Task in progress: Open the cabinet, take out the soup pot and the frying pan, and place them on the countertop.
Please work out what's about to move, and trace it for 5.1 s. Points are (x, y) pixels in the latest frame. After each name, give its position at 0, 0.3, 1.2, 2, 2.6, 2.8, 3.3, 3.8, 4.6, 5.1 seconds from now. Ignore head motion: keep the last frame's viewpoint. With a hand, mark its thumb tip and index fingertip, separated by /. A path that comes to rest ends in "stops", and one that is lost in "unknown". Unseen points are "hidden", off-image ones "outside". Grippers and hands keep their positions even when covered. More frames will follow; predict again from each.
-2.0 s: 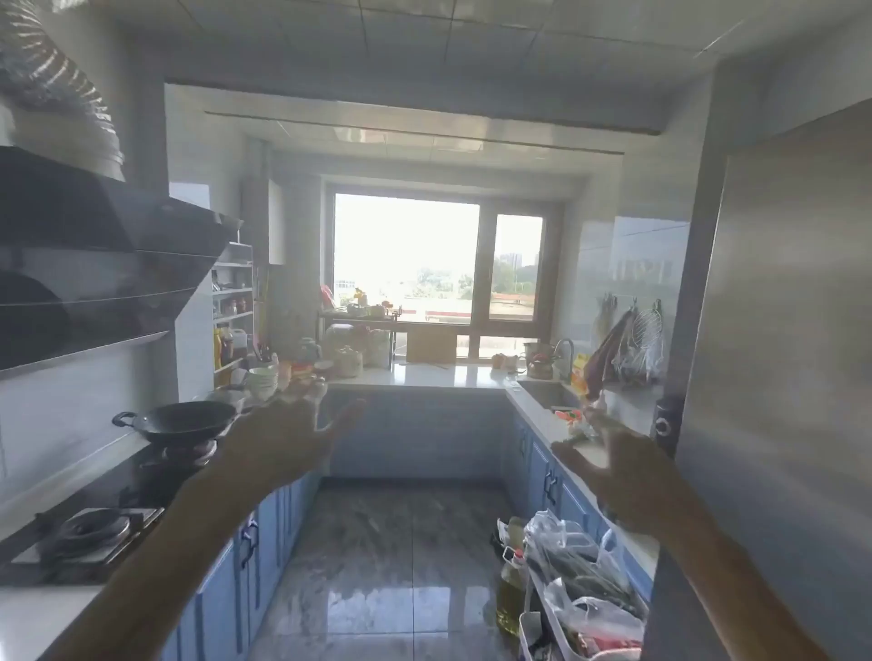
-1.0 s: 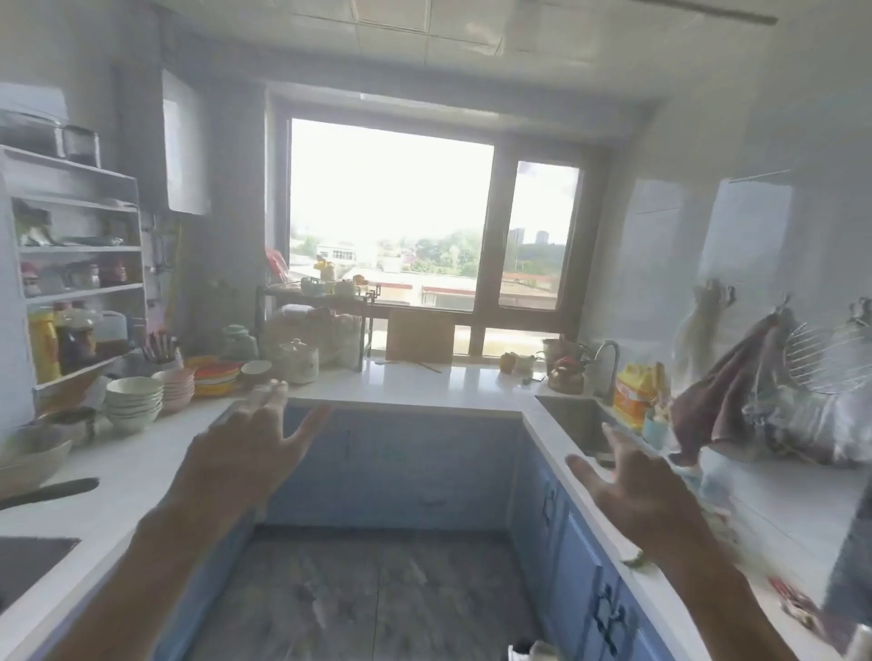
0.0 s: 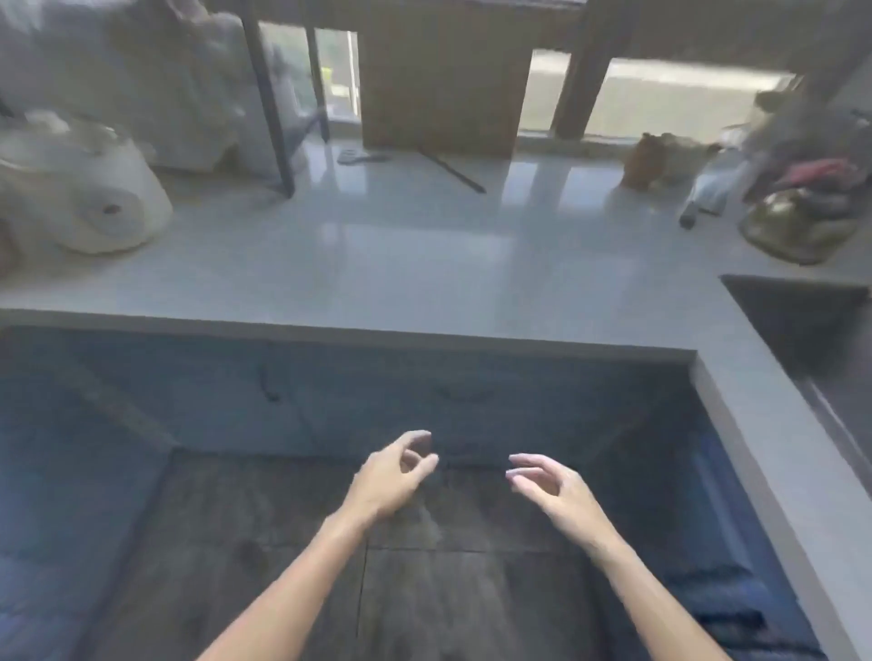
blue pull-out drawer with wire rack: (461, 393) (461, 393) (465, 457) (468, 572) (480, 560) stops
steel soup pot with two black handles: hidden hidden (396, 393) (396, 393) (396, 393) (396, 393) (402, 493) (418, 530) (407, 277) (374, 282)
left hand: (439, 459)/(435, 441) (459, 409)/(455, 390) (458, 490)/(456, 488) (454, 610)/(455, 604) (365, 589)/(374, 569) (320, 470)/(328, 448) (328, 473)/(326, 458) (323, 437)/(337, 414) (316, 237)/(327, 224) (375, 424)/(386, 408)
right hand: (518, 487)/(512, 471) (470, 415)/(475, 394) (484, 494)/(478, 484) (481, 605)/(482, 603) (526, 648)/(523, 634) (504, 499)/(505, 490) (480, 452)/(474, 442) (529, 451)/(525, 442) (487, 257)/(480, 247) (493, 458)/(487, 445)

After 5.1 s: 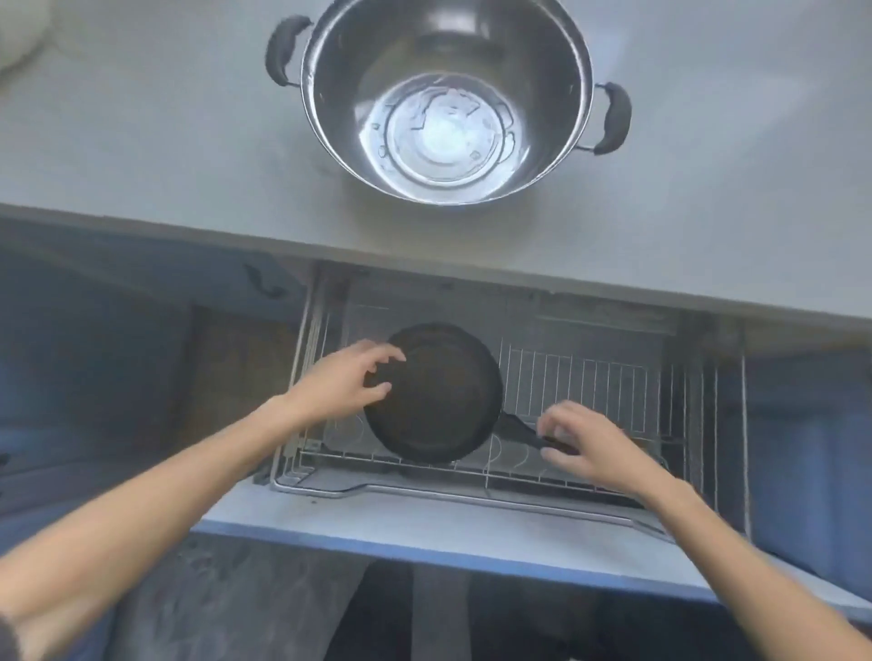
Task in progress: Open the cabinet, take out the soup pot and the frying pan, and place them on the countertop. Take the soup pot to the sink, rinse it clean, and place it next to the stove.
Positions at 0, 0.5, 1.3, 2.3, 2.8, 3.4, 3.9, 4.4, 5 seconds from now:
blue pull-out drawer with wire rack: (497, 538) (497, 538) (497, 538) (497, 538) (497, 538) (494, 499) (513, 389) (520, 314) hidden
black frying pan: (433, 393) (436, 394) (795, 250) (770, 212) stops
left hand: (391, 385)/(406, 361) (372, 379)/(389, 360) (670, 198)/(715, 152) (664, 576)/(667, 536) (462, 606)/(464, 553) (480, 527)/(488, 510) (493, 417)/(496, 407) (500, 340)/(504, 329) (262, 124)/(255, 80)
right hand: (542, 454)/(539, 441) (540, 459)/(530, 442) outside outside (516, 631)/(519, 604) (517, 523)/(512, 512) (523, 421)/(516, 409) (528, 341)/(524, 330) (634, 157)/(644, 127)

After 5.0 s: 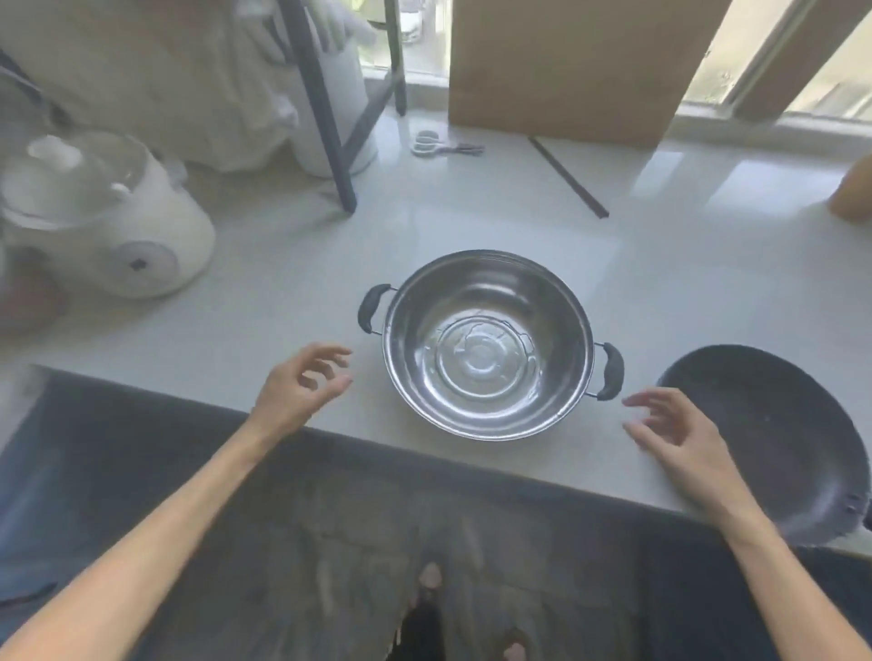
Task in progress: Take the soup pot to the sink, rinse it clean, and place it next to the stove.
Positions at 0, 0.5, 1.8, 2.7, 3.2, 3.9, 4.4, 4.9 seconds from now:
steel soup pot with two black handles: (488, 345) (479, 347) outside outside outside outside outside outside
left hand: (354, 380)/(356, 361) (375, 311)/(382, 306) outside outside outside outside outside outside
right hand: (622, 427)/(627, 409) (602, 387)/(600, 377) outside outside outside outside outside outside

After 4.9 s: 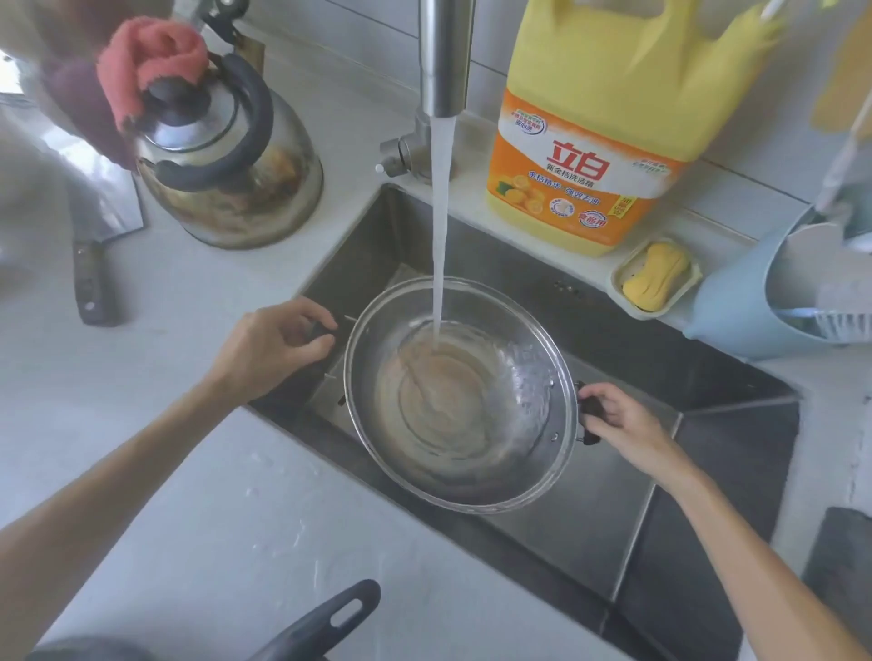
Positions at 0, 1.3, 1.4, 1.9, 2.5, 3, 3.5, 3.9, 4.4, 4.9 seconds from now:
steel soup pot with two black handles: (461, 394) (498, 385) (498, 377) (469, 390) (497, 371) (485, 373) (497, 315) (475, 340) (469, 345) (465, 342)
left hand: (329, 339)/(331, 332) (363, 375)/(365, 371) (360, 373)/(364, 366) (338, 319)/(349, 311) (365, 373)/(374, 367) (356, 349)/(358, 298) (361, 326)/(358, 310) (345, 332)/(352, 318) (342, 307)/(350, 304) (333, 290)/(335, 288)
right hand: (578, 417)/(574, 401) (636, 380)/(639, 366) (636, 383)/(640, 370) (594, 415)/(586, 403) (633, 373)/(628, 352) (600, 420)/(615, 376) (616, 382)/(627, 365) (604, 378)/(609, 364) (592, 394)/(583, 368) (586, 366)/(571, 358)

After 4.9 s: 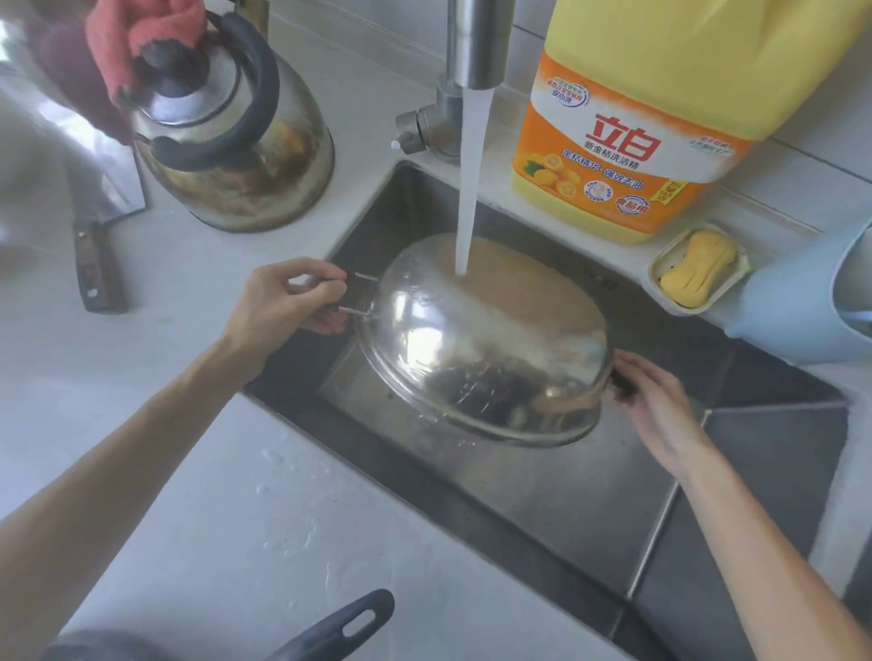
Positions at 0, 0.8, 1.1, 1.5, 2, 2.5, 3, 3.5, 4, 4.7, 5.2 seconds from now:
steel soup pot with two black handles: (485, 338) (474, 350) (478, 341) (490, 334) (488, 342) (490, 323) (491, 348) (501, 317) (501, 346) (510, 375) (506, 381)
left hand: (345, 281)/(347, 279) (334, 276)/(345, 266) (333, 315)/(346, 311) (345, 337)/(358, 314) (345, 318)/(362, 306) (337, 325)/(350, 298) (341, 304)/(358, 288) (353, 339)/(359, 319) (346, 301)/(363, 291) (359, 339)/(377, 322) (363, 341)/(386, 334)
right hand: (614, 364)/(599, 355) (589, 383)/(582, 376) (615, 343)/(604, 332) (622, 350)/(621, 337) (623, 349)/(615, 341) (624, 359)/(624, 343) (630, 370)/(611, 362) (659, 338)/(652, 322) (643, 364)/(632, 360) (640, 400)/(640, 386) (630, 405)/(617, 378)

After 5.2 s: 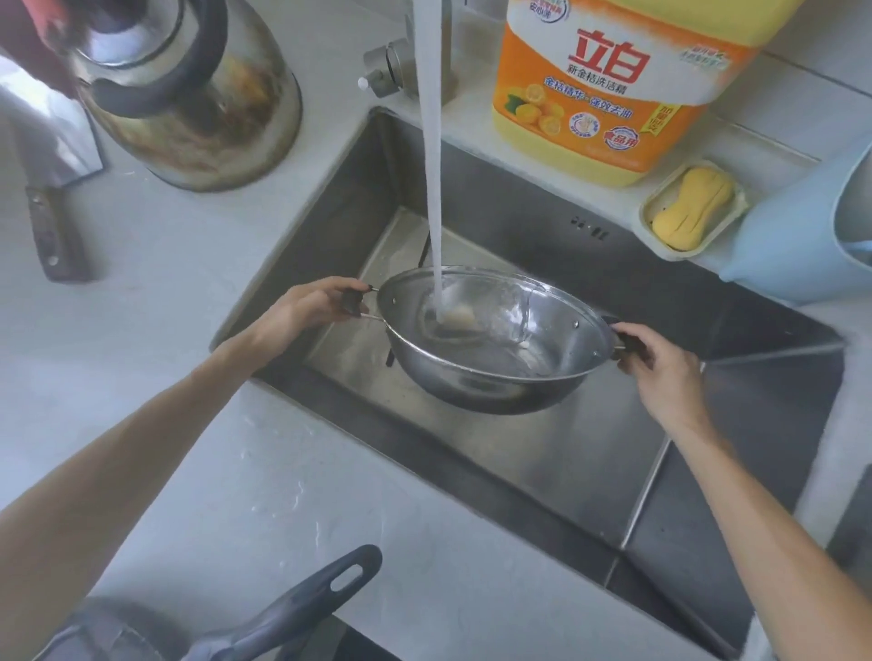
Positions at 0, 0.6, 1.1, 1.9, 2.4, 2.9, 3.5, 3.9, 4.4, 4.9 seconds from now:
steel soup pot with two black handles: (495, 338) (478, 351) (472, 351) (471, 346) (471, 345) (507, 314) (658, 227) (859, 211) outside hidden
left hand: (343, 301)/(368, 294) (369, 341)/(371, 323) (381, 220)/(379, 197) (379, 113)/(390, 96) (362, 332)/(377, 324) (339, 324)/(353, 295) (312, 215)/(314, 192) (333, 162)/(343, 108) outside unknown
right hand: (623, 358)/(609, 330) (571, 397)/(578, 365) (565, 394)/(572, 365) (562, 386)/(569, 359) (571, 383)/(575, 361) (645, 385)/(655, 367) outside outside outside unknown

